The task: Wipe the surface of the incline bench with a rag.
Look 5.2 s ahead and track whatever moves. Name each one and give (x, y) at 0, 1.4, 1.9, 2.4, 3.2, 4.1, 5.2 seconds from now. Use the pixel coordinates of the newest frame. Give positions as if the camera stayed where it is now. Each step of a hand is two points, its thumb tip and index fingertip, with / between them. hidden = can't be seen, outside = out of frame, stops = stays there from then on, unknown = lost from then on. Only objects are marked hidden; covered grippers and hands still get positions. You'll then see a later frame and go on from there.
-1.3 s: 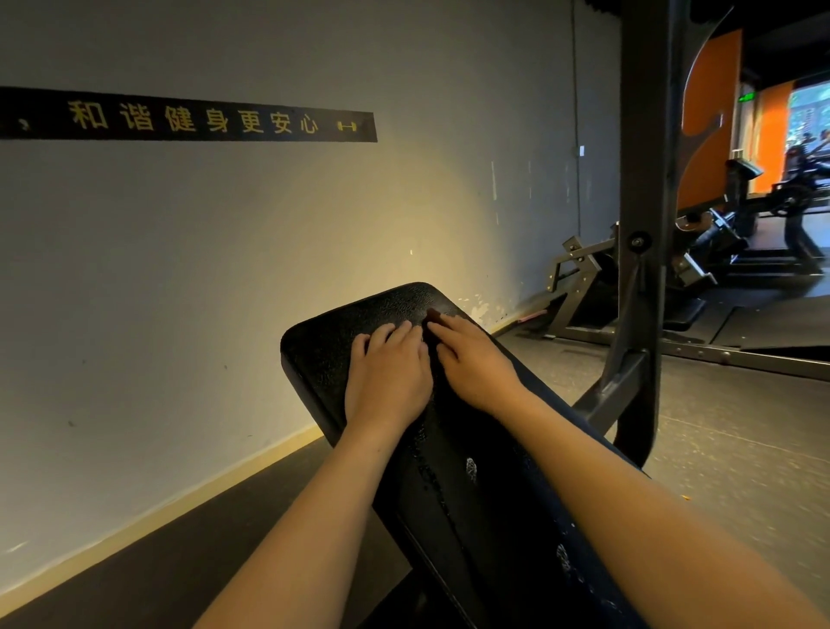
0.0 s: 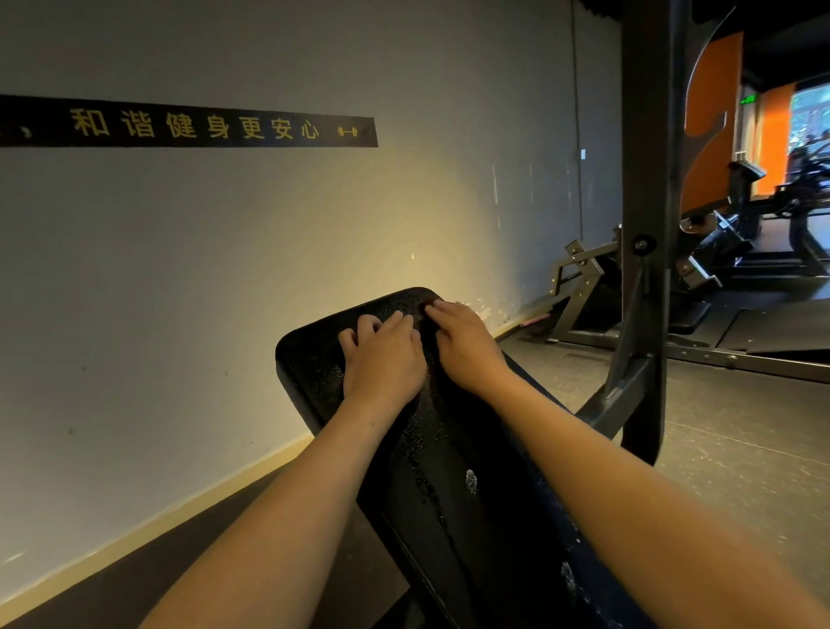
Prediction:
dark red rag: (428, 306) (475, 331) (445, 362) (367, 415) (279, 377) (320, 382) (342, 422)
left hand: (412, 328)/(409, 321) (410, 373)/(411, 359) (380, 416)/(387, 392) (361, 466)/(357, 419) (272, 403)/(253, 361) (320, 411)/(323, 378) (351, 454)/(367, 429)
right hand: (440, 328)/(431, 306) (478, 361)/(472, 332) (450, 395)/(444, 363) (376, 458)/(361, 417) (318, 426)/(315, 400) (350, 438)/(342, 426) (370, 465)/(365, 435)

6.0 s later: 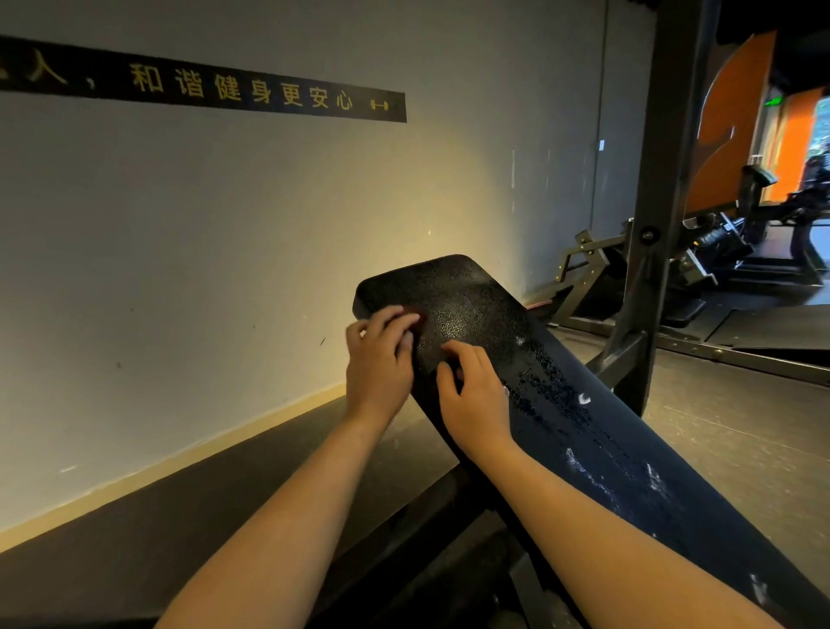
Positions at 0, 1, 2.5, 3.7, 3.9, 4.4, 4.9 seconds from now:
dark red rag: (414, 319) (407, 326) (471, 292) (477, 276) (477, 274) (509, 291) (541, 313)
left hand: (406, 332)/(414, 315) (410, 339)/(415, 324) (425, 319)/(425, 301) (471, 287)/(466, 280) (478, 290)/(473, 278) (492, 300)/(488, 288) (508, 325)/(506, 312)
right hand: (444, 364)/(441, 347) (446, 376)/(444, 359) (477, 307)/(471, 288) (485, 289)/(475, 273) (482, 290)/(472, 276) (515, 309)/(506, 293) (543, 330)/(534, 312)

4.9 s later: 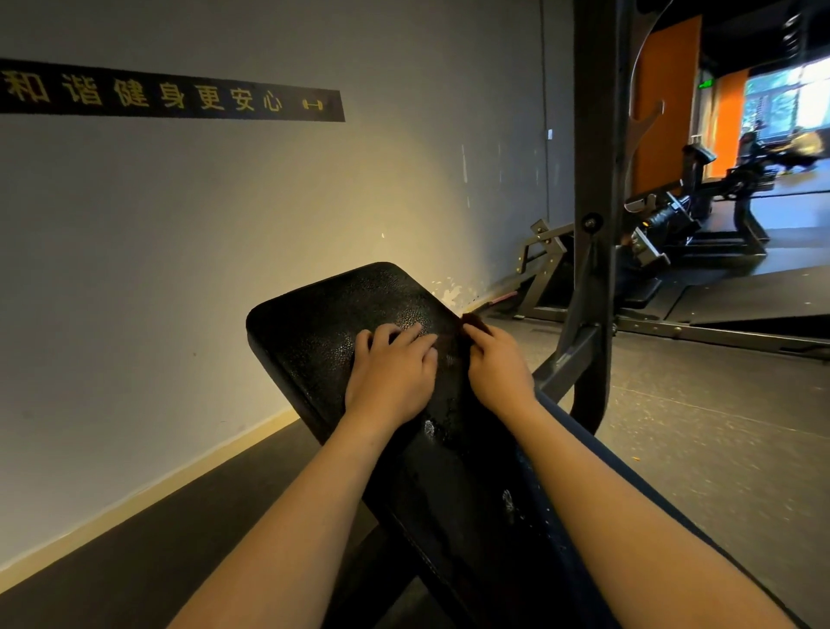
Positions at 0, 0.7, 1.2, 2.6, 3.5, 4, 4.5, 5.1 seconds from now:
dark red rag: (473, 323) (441, 361) (449, 356) (446, 347) (397, 415) (391, 428) (362, 430) (327, 414)
left hand: (430, 344)/(431, 327) (426, 370)/(426, 347) (426, 377)/(425, 353) (430, 358)/(435, 344) (381, 465)/(380, 419) (375, 468)/(373, 420) (348, 474)/(354, 431) (300, 415)/(319, 383)
right hand: (476, 344)/(466, 322) (447, 386)/(433, 359) (460, 379)/(448, 354) (444, 369)/(432, 349) (411, 451)/(399, 415) (400, 468)/(385, 429) (373, 462)/(359, 424) (359, 441)/(351, 422)

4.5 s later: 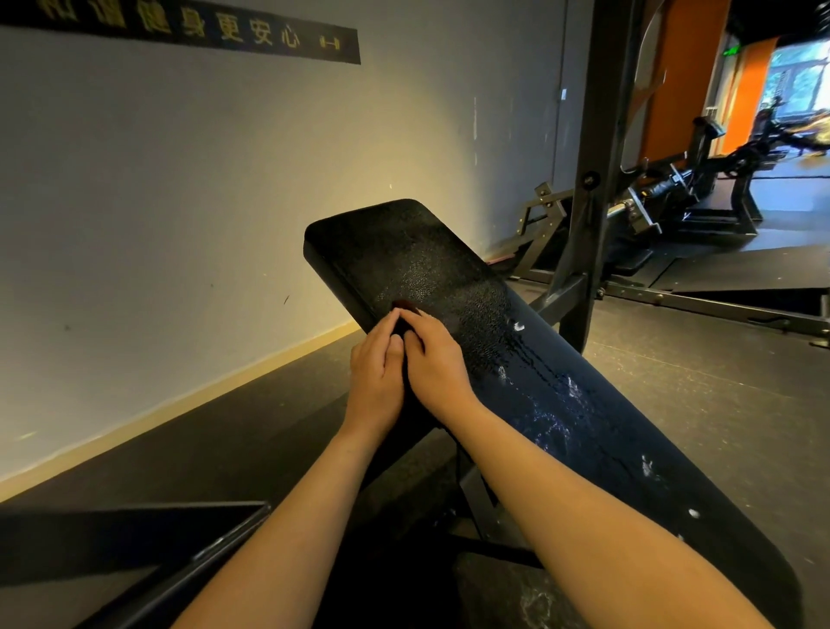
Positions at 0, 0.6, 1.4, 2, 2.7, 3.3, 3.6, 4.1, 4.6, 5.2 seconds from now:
dark red rag: (405, 309) (375, 301) (386, 302) (375, 286) (365, 298) (383, 323) (402, 325) (416, 335) (417, 332) (424, 345)
left hand: (395, 336)/(397, 312) (357, 299)/(369, 279) (392, 319)/(393, 298) (387, 309)/(389, 285) (402, 296)/(407, 280) (419, 323)/(425, 309) (417, 333)/(427, 320) (426, 351)/(434, 337) (418, 356)/(423, 332) (433, 366)/(434, 346)
right hand: (413, 329)/(401, 306) (400, 319)/(393, 308) (409, 338)/(405, 327) (416, 341)/(410, 330) (423, 321)/(417, 311) (442, 328)/(436, 316) (442, 332)/(434, 321) (446, 346)/(441, 334) (446, 356)/(442, 336) (451, 374)/(446, 351)

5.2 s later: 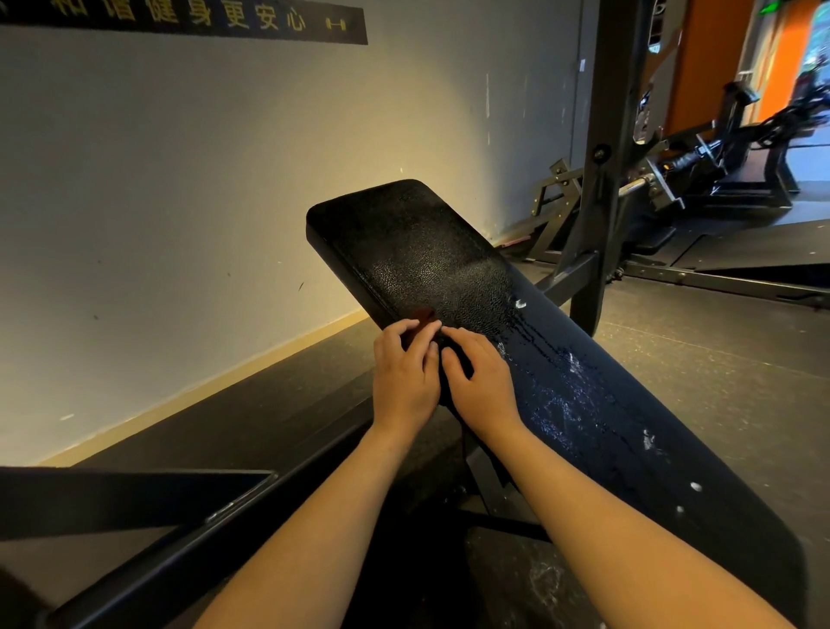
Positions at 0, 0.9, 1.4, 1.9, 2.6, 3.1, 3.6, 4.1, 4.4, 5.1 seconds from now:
dark red rag: (421, 323) (437, 308) (432, 323) (440, 312) (470, 288) (476, 251) (499, 288) (507, 279) (519, 303) (493, 324)
left hand: (430, 343)/(432, 324) (416, 317)/(418, 297) (417, 325)/(417, 304) (417, 325)/(417, 306) (456, 282)/(451, 269) (462, 256)/(457, 243) (477, 274)/(474, 262) (492, 280)/(488, 268) (491, 283)/(489, 272) (485, 332)/(478, 318)
right hand: (448, 350)/(444, 329) (440, 308)/(443, 283) (445, 307)/(442, 286) (445, 312)/(444, 291) (473, 300)/(465, 275) (477, 254)/(471, 238) (516, 274)/(511, 260) (509, 277)/(504, 263) (529, 288)/(525, 271) (498, 343)/(488, 320)

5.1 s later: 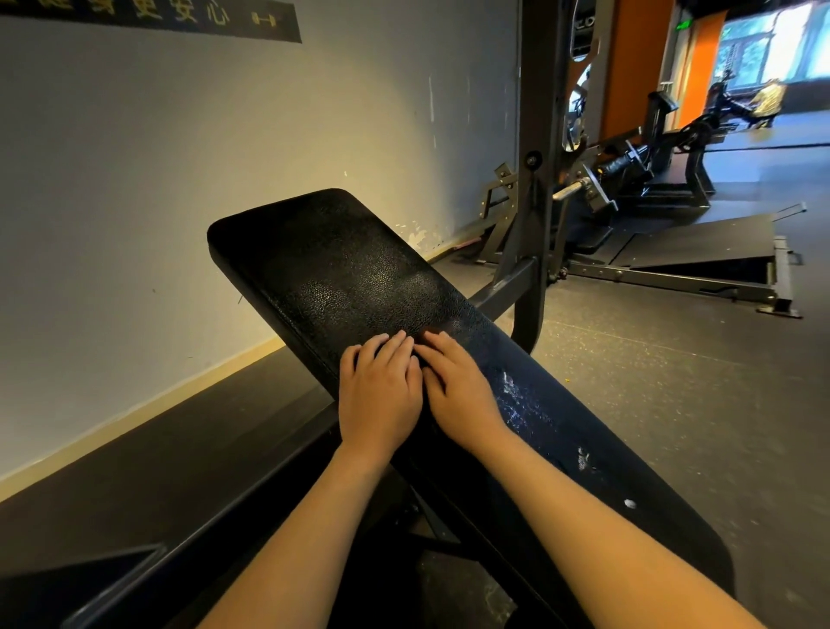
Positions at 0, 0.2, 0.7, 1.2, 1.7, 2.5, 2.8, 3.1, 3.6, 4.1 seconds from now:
dark red rag: (421, 348) (442, 370) (430, 367) (433, 366) (435, 346) (443, 351) (450, 355) (441, 346) stops
left hand: (411, 359)/(405, 341) (410, 372)/(407, 351) (411, 368)/(406, 346) (409, 367)/(407, 347) (420, 341)/(418, 324) (424, 344)/(419, 327) stops
right hand: (426, 368)/(416, 343) (454, 353)/(450, 328) (434, 365)/(435, 344) (426, 387)/(419, 363) (441, 360)/(436, 334) (452, 338)/(450, 318) (460, 336)/(455, 315) (444, 358)/(435, 338) stops

